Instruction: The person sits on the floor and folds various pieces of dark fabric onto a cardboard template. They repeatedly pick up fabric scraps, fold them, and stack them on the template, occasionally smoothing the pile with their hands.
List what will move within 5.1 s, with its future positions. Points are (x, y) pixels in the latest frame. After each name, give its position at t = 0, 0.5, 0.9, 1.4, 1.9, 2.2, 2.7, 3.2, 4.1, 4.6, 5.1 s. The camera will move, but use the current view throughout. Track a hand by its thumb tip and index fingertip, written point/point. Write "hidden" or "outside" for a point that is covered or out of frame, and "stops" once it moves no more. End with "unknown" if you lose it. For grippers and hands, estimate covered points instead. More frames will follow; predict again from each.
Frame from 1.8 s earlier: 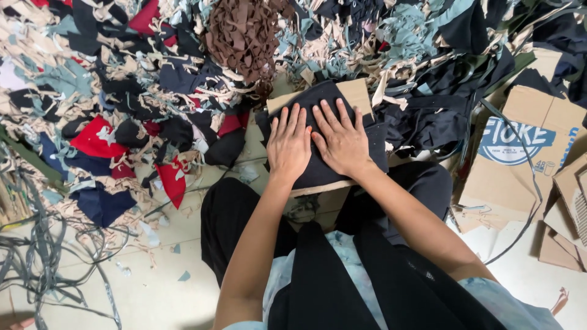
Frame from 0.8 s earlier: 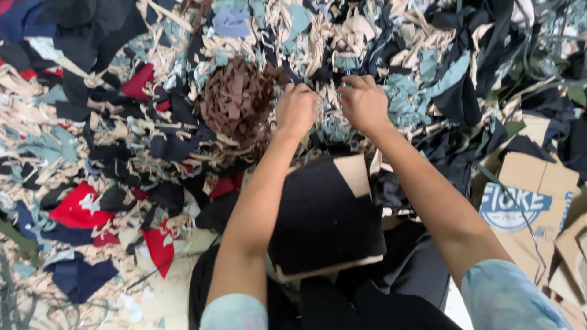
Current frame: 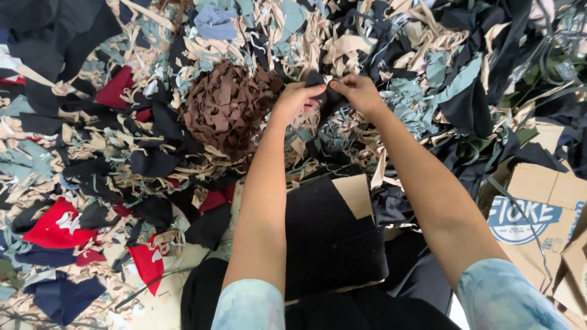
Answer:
wide black fabric piece: (322, 94) (324, 114) (322, 125) (309, 215) (305, 205) stops
bunch of teal and beige fabric scraps: (338, 136) (338, 136) (338, 136) (338, 136) (338, 136) (338, 136) (338, 136) (317, 141) (316, 121) (304, 141) (303, 137)
left hand: (326, 89)/(320, 89) (311, 90)/(304, 89) (293, 117)/(300, 108) (275, 210)/(275, 208) (305, 227)/(289, 203) (306, 222)/(289, 199) (304, 228)/(289, 209) (283, 141)/(291, 132) (282, 128)/(284, 126) (271, 147)/(277, 144) (278, 140)/(280, 133)
right hand: (332, 81)/(337, 85) (319, 100)/(323, 101) (348, 103)/(358, 120) (324, 190)/(332, 188) (309, 229)/(316, 199) (310, 224)/(317, 196) (312, 235)/(318, 203) (343, 138)/(332, 126) (344, 112)/(327, 99) (330, 156)/(324, 142) (334, 145)/(324, 132)

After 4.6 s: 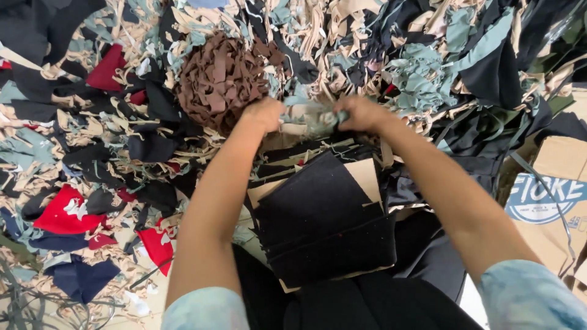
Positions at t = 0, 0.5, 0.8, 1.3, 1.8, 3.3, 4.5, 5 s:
bunch of teal and beige fabric scraps: (310, 117) (309, 112) (321, 94) (318, 47) outside (325, 285) (322, 289) (325, 272)
left hand: (276, 125)/(282, 121) (282, 117)/(285, 108) (285, 114)/(289, 99) (310, 47)/outside (354, 238)/(357, 235) (324, 276)/(315, 246) (294, 242)/(273, 210) (316, 240)/(283, 207)
right hand: (340, 133)/(333, 117) (344, 120)/(333, 106) (339, 99)/(336, 78) (314, 35)/(305, 19) (392, 208)/(438, 271) (351, 273)/(336, 251) (319, 236)/(318, 204) (314, 212)/(310, 187)

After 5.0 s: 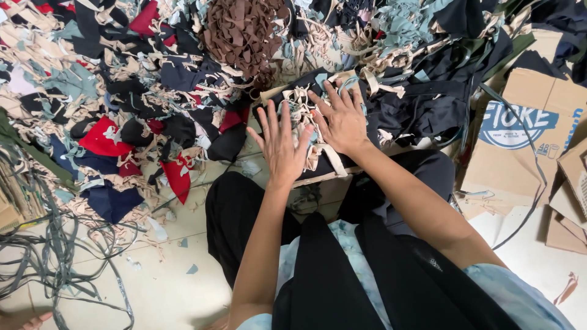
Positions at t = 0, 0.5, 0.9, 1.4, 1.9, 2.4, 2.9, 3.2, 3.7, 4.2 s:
left hand: (312, 127)/(286, 104) (329, 146)/(301, 111) (324, 136)/(312, 111) (320, 133)/(312, 112) (323, 134)/(309, 112) (267, 128)/(265, 130) (277, 134)/(274, 130) (275, 133)/(259, 126) (278, 136)/(264, 131) (275, 133)/(264, 130)
right hand: (311, 113)/(307, 92) (326, 116)/(328, 86) (324, 133)/(327, 106) (324, 131)/(324, 108) (325, 131)/(329, 102) (381, 91)/(381, 96) (390, 116)/(396, 106) (374, 122)/(382, 105) (315, 136)/(323, 105) (315, 136)/(320, 106)

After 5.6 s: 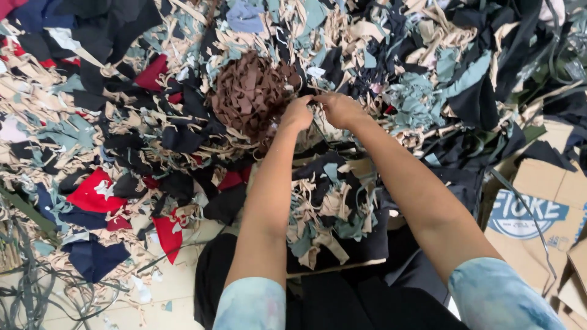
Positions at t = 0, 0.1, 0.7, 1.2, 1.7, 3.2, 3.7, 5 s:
long black fabric strip: (309, 93) (309, 93) (306, 105) (314, 121) (304, 159) (304, 185) (291, 205) (289, 191)
left hand: (313, 110)/(313, 100) (312, 112)/(310, 97) (307, 126)/(300, 123) (302, 116)/(302, 123) (298, 147)/(302, 149) (294, 187)/(293, 181) (271, 242)/(278, 248) (252, 192)/(242, 184)
right hand: (324, 105)/(314, 101) (323, 106)/(311, 95) (312, 123)/(315, 121) (328, 115)/(325, 105) (313, 120)/(304, 156) (324, 189)/(311, 197) (316, 140)/(276, 149) (316, 195)/(317, 165)

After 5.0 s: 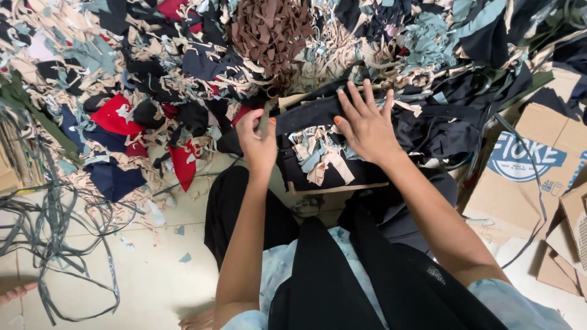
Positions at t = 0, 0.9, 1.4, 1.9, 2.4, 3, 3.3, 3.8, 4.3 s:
long black fabric strip: (310, 116) (331, 113) stops
narrow black fabric strip: (353, 75) (353, 75) (353, 75) (347, 74) (349, 98) (343, 100) stops
left hand: (273, 120)/(264, 110) (332, 133)/(331, 110) (331, 131)/(331, 109) (332, 132)/(331, 110) (325, 120)/(323, 99) (303, 91)/(312, 80) (297, 131)/(305, 115) (331, 138)/(328, 113) (334, 133)/(333, 107)
right hand: (337, 118)/(340, 90) (335, 133)/(342, 105) (389, 65)/(391, 87) (343, 82)/(360, 74) (375, 118)/(357, 119) (389, 106)/(380, 110) (396, 106)/(386, 109) (339, 139)/(343, 109) (340, 132)/(346, 105)

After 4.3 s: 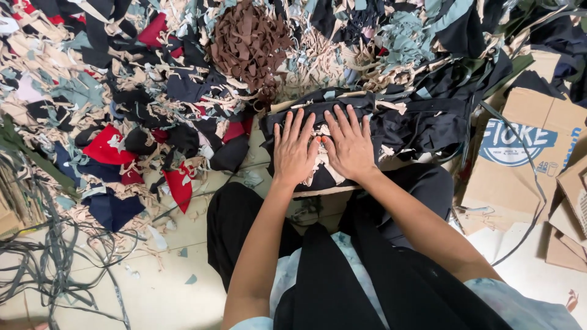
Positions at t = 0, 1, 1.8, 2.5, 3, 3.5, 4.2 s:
triangular black fabric scrap: (322, 16) (322, 16) (323, 13) (303, 47) (288, 54) (297, 66) (305, 74)
left hand: (318, 140)/(314, 115) (313, 65)/(315, 61) (312, 14)/(310, 14) (290, 54)/(287, 59) (267, 54)/(267, 59) (274, 71)/(272, 76) (277, 51)/(282, 38)
right hand: (323, 139)/(326, 112) (343, 59)/(345, 52) (337, 33)/(337, 28) (328, 59)/(320, 30) (318, 53)/(321, 49) (336, 61)/(338, 64) (309, 50)/(292, 36)

